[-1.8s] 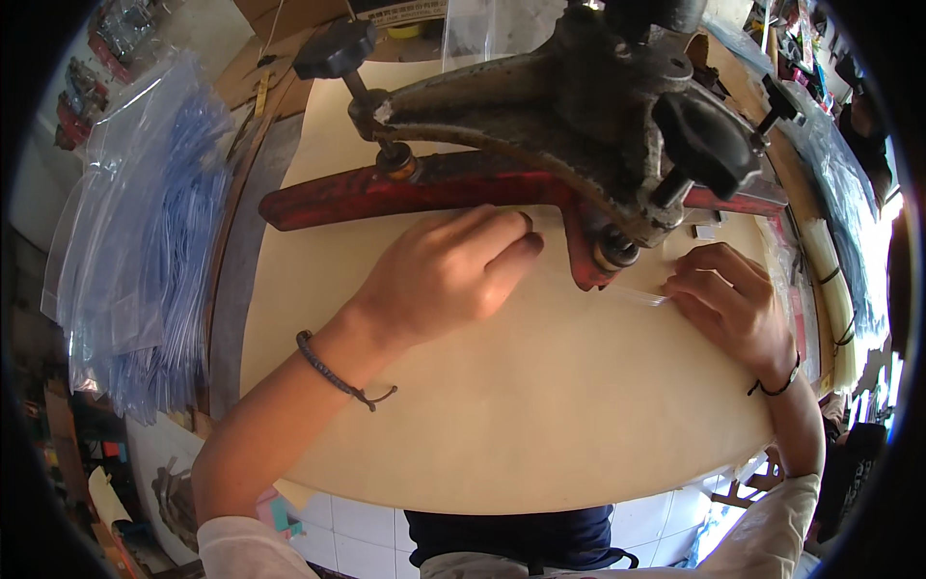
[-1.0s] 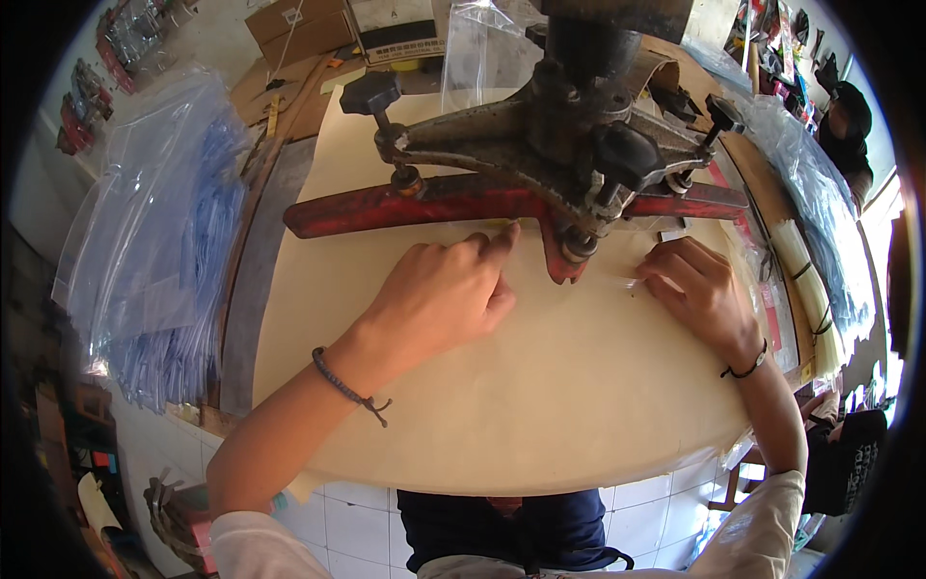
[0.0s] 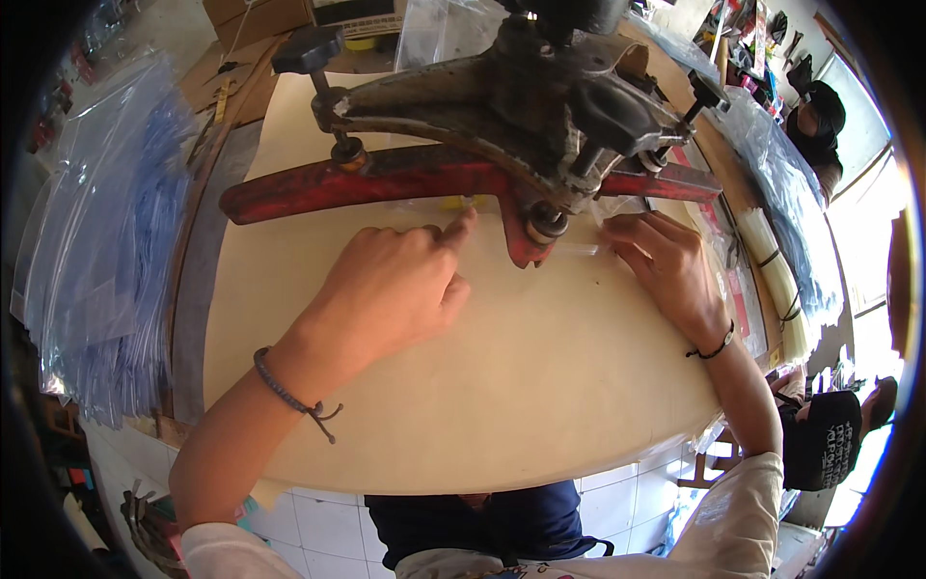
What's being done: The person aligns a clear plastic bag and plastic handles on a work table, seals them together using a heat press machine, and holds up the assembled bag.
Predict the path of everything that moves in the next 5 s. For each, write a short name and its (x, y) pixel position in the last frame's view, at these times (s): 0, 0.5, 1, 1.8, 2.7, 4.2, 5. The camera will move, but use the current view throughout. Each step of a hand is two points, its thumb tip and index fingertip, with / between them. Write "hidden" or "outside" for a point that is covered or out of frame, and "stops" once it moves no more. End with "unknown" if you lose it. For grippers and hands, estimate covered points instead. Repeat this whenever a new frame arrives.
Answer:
clear plastic handle strip: (561, 249) (561, 243) (557, 271) stops
left hand: (441, 277)/(455, 215) (440, 275)/(455, 213) (421, 306)/(431, 247) (377, 431)/(367, 360) (370, 430)/(369, 380) (377, 436)/(370, 382) (380, 438)/(371, 384)
right hand: (618, 247)/(614, 231) (618, 241)/(614, 228) (626, 268)/(618, 245) (664, 390)/(673, 366) (683, 382)/(709, 349) (686, 366)/(709, 344) (684, 366)/(706, 344)

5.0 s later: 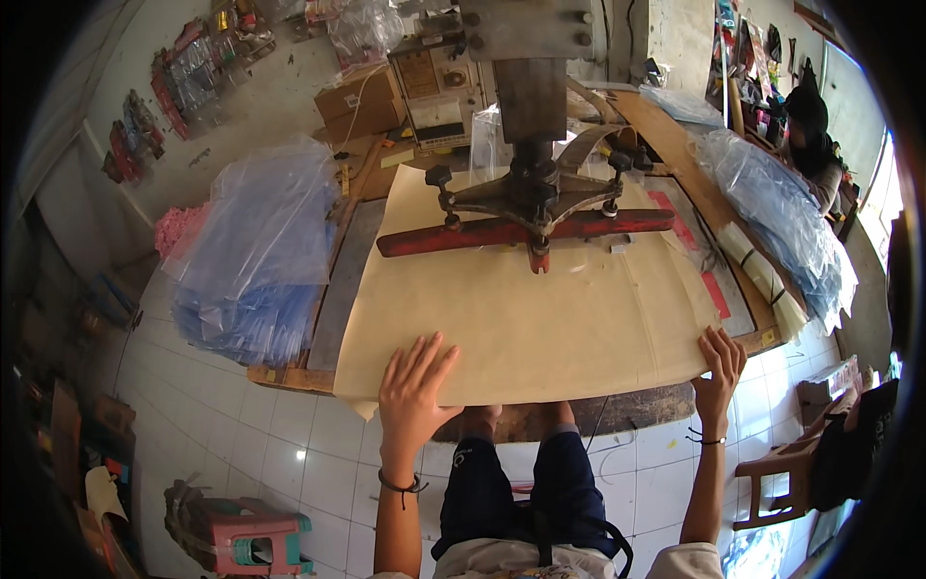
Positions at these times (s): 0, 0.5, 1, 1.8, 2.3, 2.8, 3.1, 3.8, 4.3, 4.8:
left hand: (454, 403)/(455, 347) (454, 402)/(455, 347) (454, 403)/(455, 348) (458, 398)/(458, 349) (459, 394)/(459, 345) (471, 409)/(456, 350) (492, 309)/(487, 295) (494, 264)/(507, 244) (490, 259)/(506, 238) (494, 256)/(507, 238)
right hand: (694, 365)/(702, 338) (695, 366)/(702, 338) (695, 366)/(703, 339) (694, 370)/(703, 340) (691, 367)/(704, 334) (701, 396)/(706, 345) (634, 281)/(630, 273) (607, 255)/(598, 243) (604, 246)/(600, 236) (603, 248)/(596, 237)

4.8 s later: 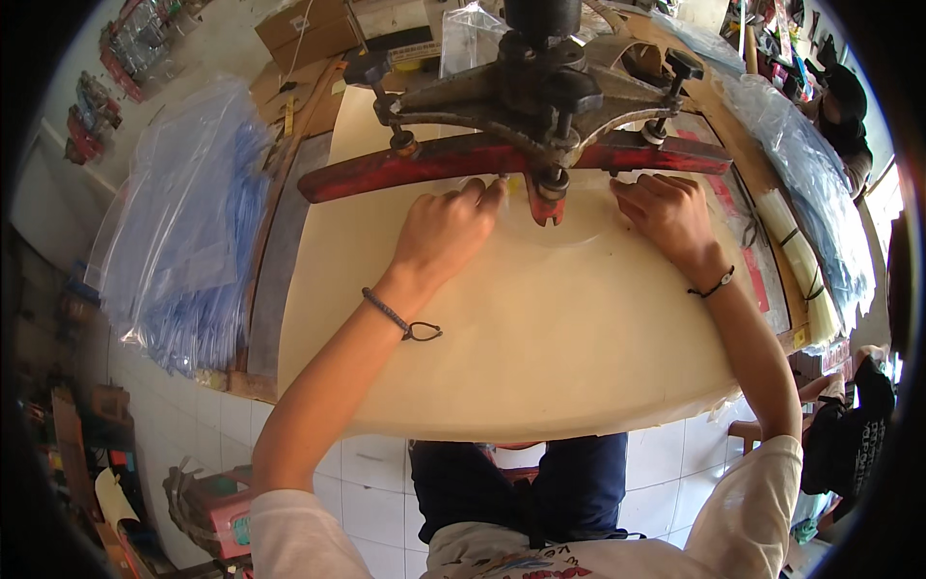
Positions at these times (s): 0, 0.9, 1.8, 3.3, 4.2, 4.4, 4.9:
clear plastic bag: (475, 51) (476, 54) (470, 59) (455, 69) (393, 152) (391, 204) (384, 210)
clear plastic handle strip: (561, 242) (562, 243) (530, 230) (524, 229) (499, 265) (518, 288) (520, 294)
left hand: (475, 204)/(494, 180) (476, 204)/(482, 192) (447, 207)/(435, 173) (438, 210)/(409, 194) (401, 274)/(391, 285) (417, 294)/(399, 307) (420, 290)/(409, 251)
right hand: (624, 199)/(616, 184) (621, 201)/(613, 192) (592, 206)/(592, 183) (589, 234)/(590, 205) (562, 232)/(557, 194) (571, 226)/(563, 191) (574, 228)/(570, 187)

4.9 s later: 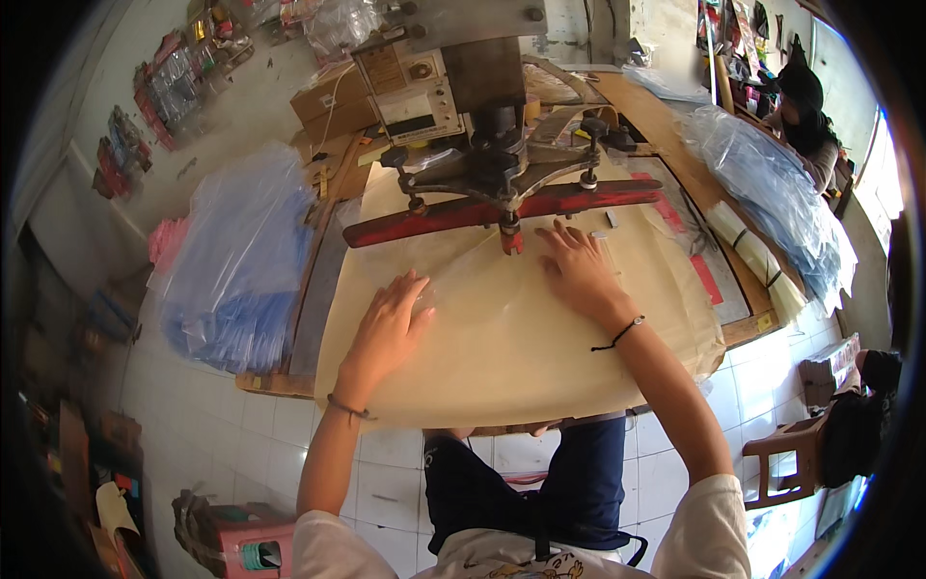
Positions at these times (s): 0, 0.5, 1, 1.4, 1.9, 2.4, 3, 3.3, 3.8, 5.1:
clear plastic bag: (405, 253) (390, 266) (410, 317) (435, 353) (537, 339) (568, 397) (564, 395) (562, 395) (572, 389) (549, 398)
clear plastic handle strip: (503, 307) (508, 294) (547, 321) (587, 342) outside (577, 262) (572, 263) (568, 258) (571, 255) (562, 275)
left hand: (431, 311)/(423, 284) (447, 319)/(427, 289) (488, 409)/(485, 354) (494, 468)/(523, 432) (335, 425)/(361, 316) (504, 345)/(482, 279) (495, 313)/(484, 297) (491, 314)/(467, 294) (491, 315)/(489, 309) (484, 313)/(479, 319)
right hand: (547, 261)/(543, 230) (546, 260)/(542, 237) (548, 261)/(542, 240) (542, 263)/(538, 237) (766, 262)/(676, 227) (647, 314)/(647, 276) (646, 297)/(650, 318) (653, 298)/(658, 295) (656, 296)/(657, 288) (635, 311)/(644, 305)

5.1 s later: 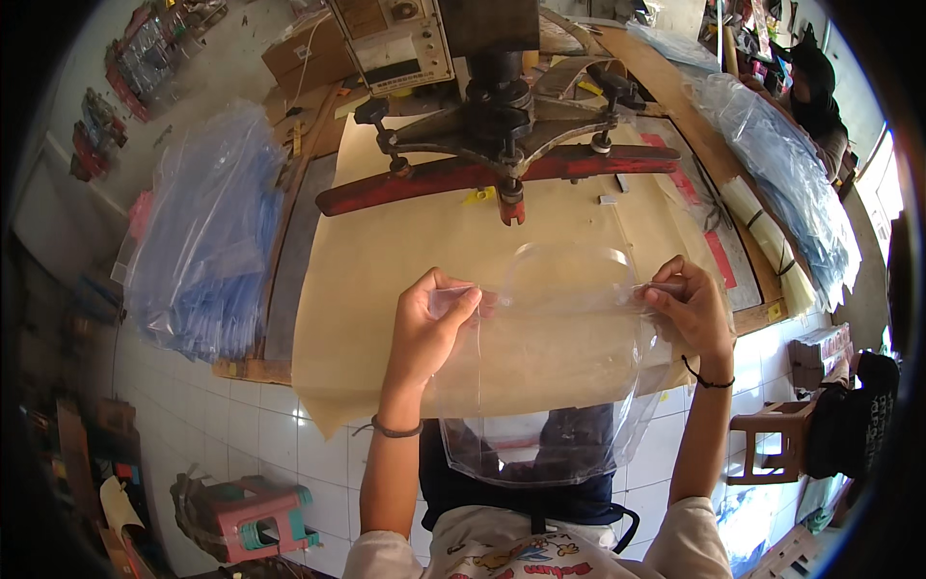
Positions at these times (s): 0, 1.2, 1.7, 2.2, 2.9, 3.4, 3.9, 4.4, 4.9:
left hand: (477, 289)/(472, 295) (517, 323)/(510, 307) (526, 303)/(530, 301) (526, 293)/(523, 302) (561, 255)/(548, 262) (556, 255)/(540, 264) (526, 298)/(499, 266) (517, 334)/(504, 321) (521, 336)/(498, 321)
right hand: (646, 290)/(655, 283) (601, 298)/(602, 276) (587, 267)/(589, 246) (561, 251)/(559, 241) (597, 247)/(589, 234) (595, 242)/(589, 231) (609, 292)/(610, 272) (563, 275)/(569, 247) (582, 233)/(599, 218)

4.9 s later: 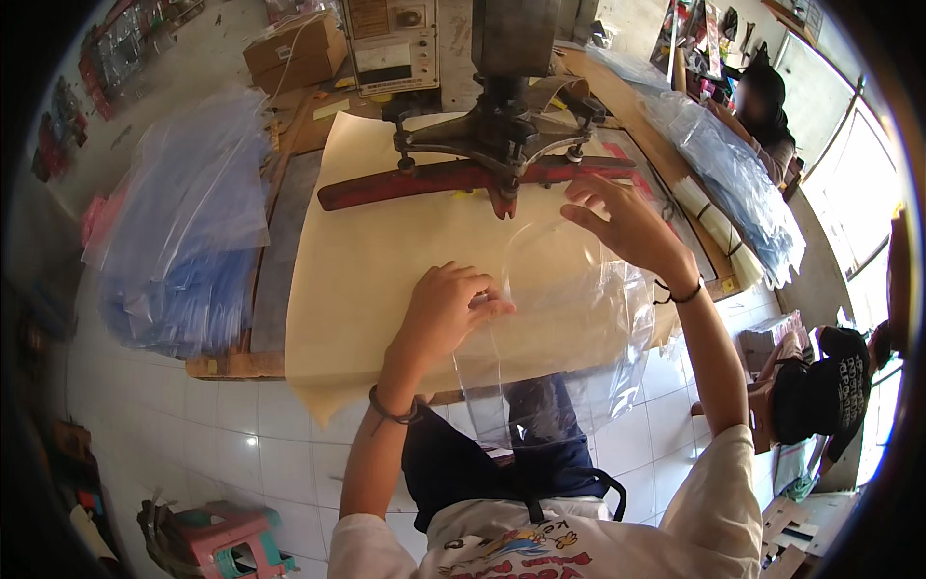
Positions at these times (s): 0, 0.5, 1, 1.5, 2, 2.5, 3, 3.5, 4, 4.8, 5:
clear plastic bag: (553, 355) (551, 352) (561, 346) (551, 344) (554, 360) (610, 314) (570, 320) (554, 322) (531, 345) stops
clear plastic handle strip: (547, 223) (536, 238) (527, 246) (530, 227) (552, 239) (638, 142) (603, 120) (575, 138) (546, 178) (538, 193) (543, 193)
left hand: (511, 314)/(488, 303) (503, 311)/(479, 298) (490, 340)/(482, 307) (492, 343)/(484, 293) (477, 314)/(451, 289) (509, 247)/(512, 233) (453, 218)/(449, 195) (465, 234)/(467, 225) (467, 250)/(466, 244) (458, 256)/(461, 260) (462, 258)/(465, 263)
right hand: (563, 218)/(574, 207) (585, 288)/(597, 243) (531, 276)/(541, 221) (558, 267)/(569, 215) (603, 299)/(615, 271) (703, 212)/(709, 179) (695, 225)/(686, 211) (653, 231)/(646, 218) (604, 250)/(603, 239) (606, 259)/(604, 238) (608, 259)/(606, 238)

